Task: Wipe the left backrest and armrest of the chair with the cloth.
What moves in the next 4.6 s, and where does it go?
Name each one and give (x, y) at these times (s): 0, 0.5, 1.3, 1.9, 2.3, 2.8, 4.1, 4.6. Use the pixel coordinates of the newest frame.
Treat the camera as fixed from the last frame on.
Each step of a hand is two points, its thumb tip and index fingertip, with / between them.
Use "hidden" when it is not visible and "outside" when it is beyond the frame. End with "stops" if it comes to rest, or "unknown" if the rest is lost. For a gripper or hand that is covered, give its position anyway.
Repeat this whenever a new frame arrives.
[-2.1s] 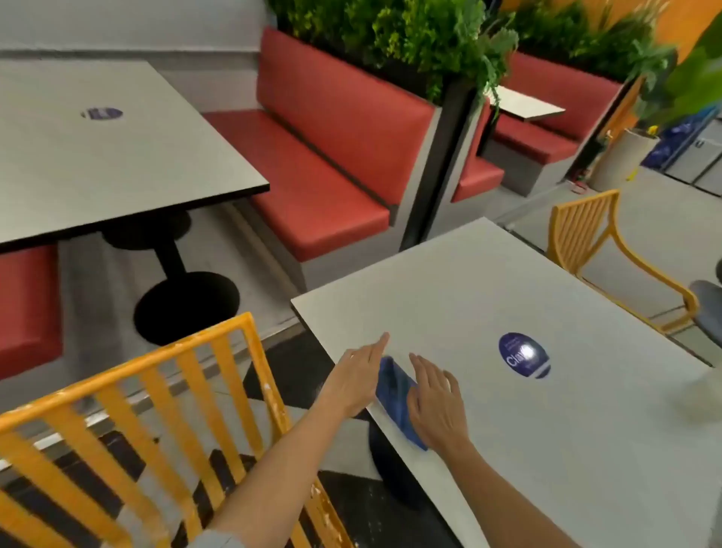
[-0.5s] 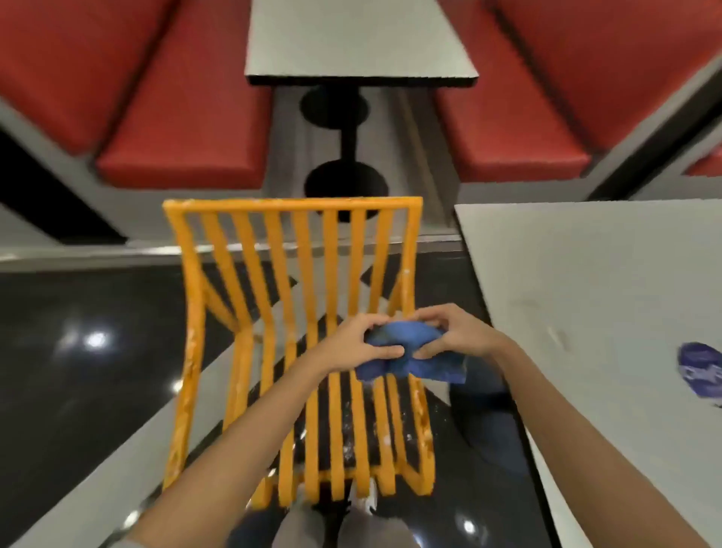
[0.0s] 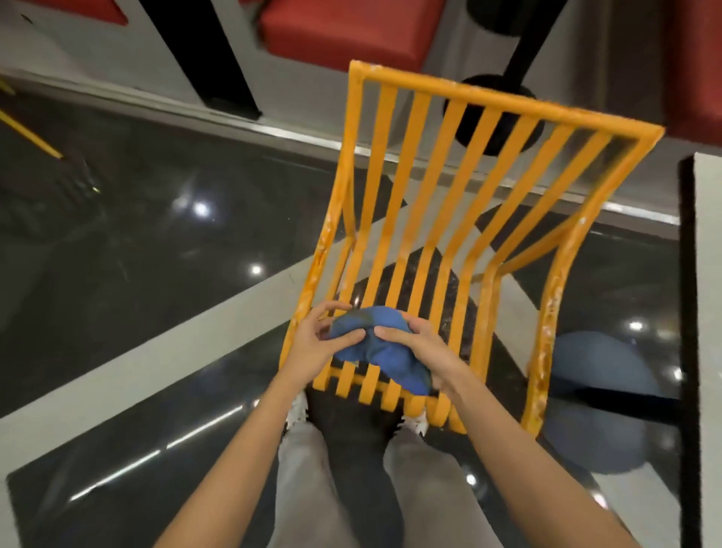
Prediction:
blue cloth: (381, 345) (320, 366) (293, 353) (295, 343) (291, 347) (298, 319) (298, 327) (302, 313)
left hand: (360, 335)/(350, 311) (268, 321)/(280, 310) (270, 323)/(293, 312) stops
right hand: (374, 330)/(370, 322) (322, 360)/(327, 348) (286, 356)/(303, 331) (287, 362)/(298, 330) (283, 367)/(290, 333) (298, 335)/(304, 307) (296, 321)/(294, 325) (304, 302)/(303, 313)

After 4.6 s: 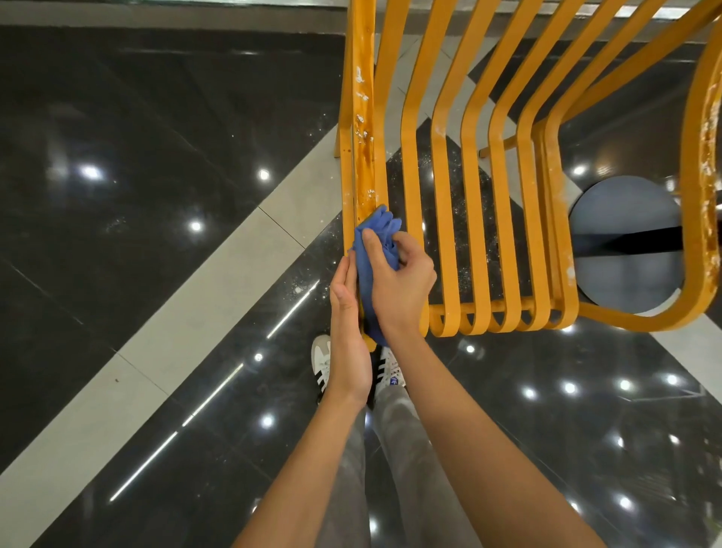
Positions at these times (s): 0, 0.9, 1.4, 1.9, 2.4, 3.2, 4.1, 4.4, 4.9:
blue cloth: (376, 251) (374, 273) (373, 244) (376, 213) (378, 215) (379, 232) (383, 208) (380, 169) (376, 176)
left hand: (344, 283)/(349, 252) (350, 281)/(350, 252) (366, 279)/(350, 250) (375, 286)/(349, 250) (380, 287)/(350, 253) (376, 282)/(349, 251) (391, 291)/(356, 253) (398, 314)/(363, 268) (378, 261)/(355, 219)
right hand: (371, 233)/(372, 249) (368, 268)/(378, 239) (367, 224)/(376, 202) (368, 182)/(372, 186) (375, 181)/(384, 191) (359, 233)/(361, 234) (379, 186)/(386, 173) (374, 154)/(382, 143) (366, 186)/(367, 166)

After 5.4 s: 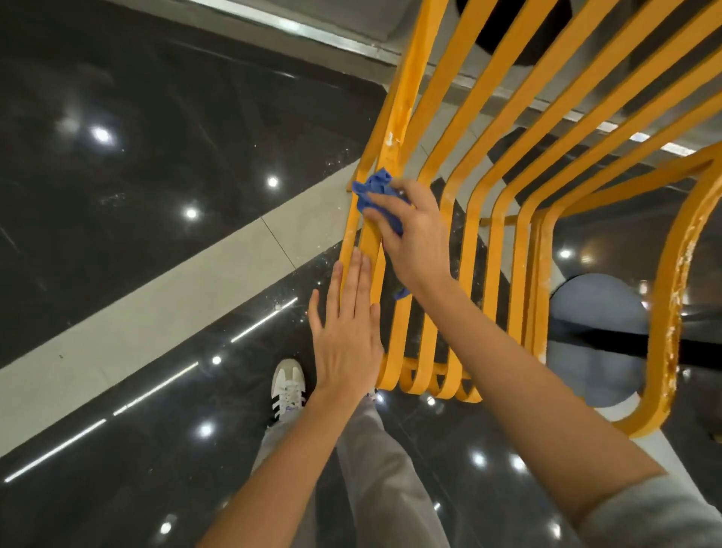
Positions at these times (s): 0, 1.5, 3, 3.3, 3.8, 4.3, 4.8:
blue cloth: (379, 201) (383, 160) (399, 140) (388, 145) (375, 181) (376, 163) (385, 183)
left hand: (372, 302)/(359, 260) (375, 252)/(353, 223) (375, 254)/(349, 219) (375, 254)/(349, 219) (377, 255)/(352, 223) (373, 264)/(349, 240) (361, 290)/(345, 269)
right hand: (373, 211)/(372, 196) (388, 172)/(376, 157) (403, 157)/(396, 129) (395, 160)/(382, 138) (389, 199)/(372, 177) (386, 175)/(368, 157) (398, 201)/(385, 179)

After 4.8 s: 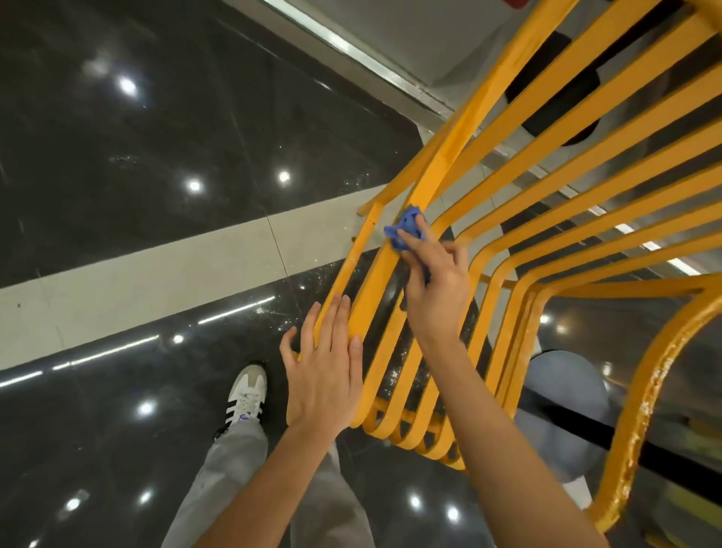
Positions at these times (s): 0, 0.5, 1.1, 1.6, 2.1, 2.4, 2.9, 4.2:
blue cloth: (405, 233) (371, 283) (392, 280) (383, 267) (385, 251) (414, 201) (392, 237) (405, 225)
right hand: (412, 253)/(406, 229) (375, 308)/(366, 283) (396, 303)/(391, 276) (386, 292)/(379, 266) (385, 269)/(384, 248) (419, 229)/(414, 206) (391, 263)/(386, 236) (392, 244)/(394, 217)

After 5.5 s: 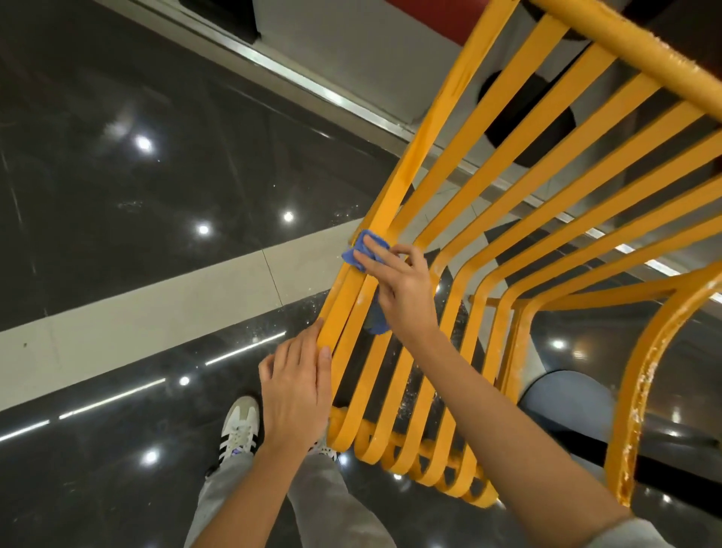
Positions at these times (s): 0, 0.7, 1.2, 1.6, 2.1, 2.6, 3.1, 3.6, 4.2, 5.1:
blue cloth: (368, 254) (398, 197) (410, 153) (393, 186) (407, 152) (397, 181) (444, 123) (406, 163) (414, 136) (423, 217)
left hand: (324, 345)/(320, 323) (375, 237)/(359, 224) (375, 236)/(359, 228) (373, 239)/(361, 240) (375, 235)/(363, 237) (375, 235)/(361, 241) (372, 238)/(358, 239) (373, 243)/(359, 241) (375, 241)/(360, 212) (362, 182)/(376, 194)
right hand: (378, 270)/(363, 253) (410, 204)/(390, 194) (415, 175)/(401, 154) (394, 207)/(379, 190) (410, 170)/(397, 158) (398, 197)/(379, 187) (447, 144)/(427, 129) (411, 175)/(391, 171) (419, 160)/(403, 139) (450, 182)/(450, 191)

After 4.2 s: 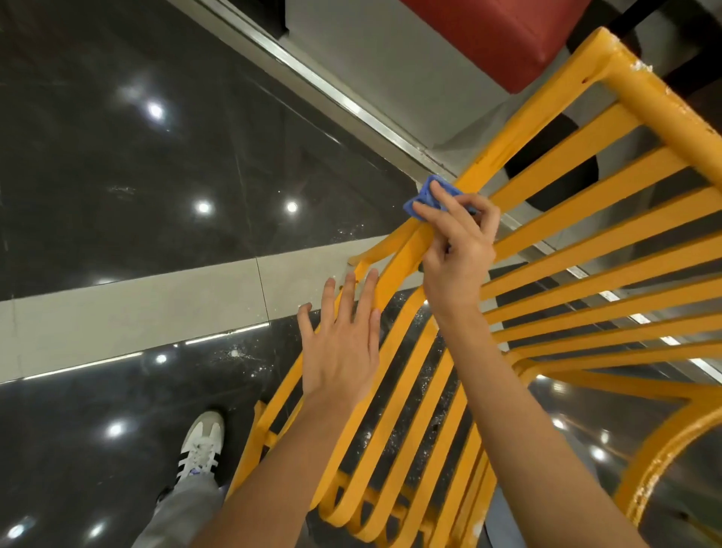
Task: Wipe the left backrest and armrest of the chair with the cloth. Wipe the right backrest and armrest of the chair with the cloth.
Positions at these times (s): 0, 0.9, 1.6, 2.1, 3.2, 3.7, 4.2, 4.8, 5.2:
blue cloth: (438, 201) (433, 296) (428, 287) (413, 217) (526, 112) (492, 156) (495, 150) (597, 68) (609, 64)
left hand: (375, 309)/(364, 271) (371, 256)/(385, 267) (418, 310)/(434, 274) (418, 188)/(428, 199) (536, 115)/(529, 114) (503, 150)/(500, 147) (508, 146)/(503, 147) (619, 47)/(619, 28) (626, 60)/(633, 38)
right hand: (438, 228)/(425, 203) (472, 268)/(467, 265) (425, 282)/(423, 282) (484, 262)/(451, 252) (380, 320)/(402, 264) (375, 320)/(402, 262) (357, 322)/(400, 262) (538, 203)/(587, 178) (715, 106)/outside

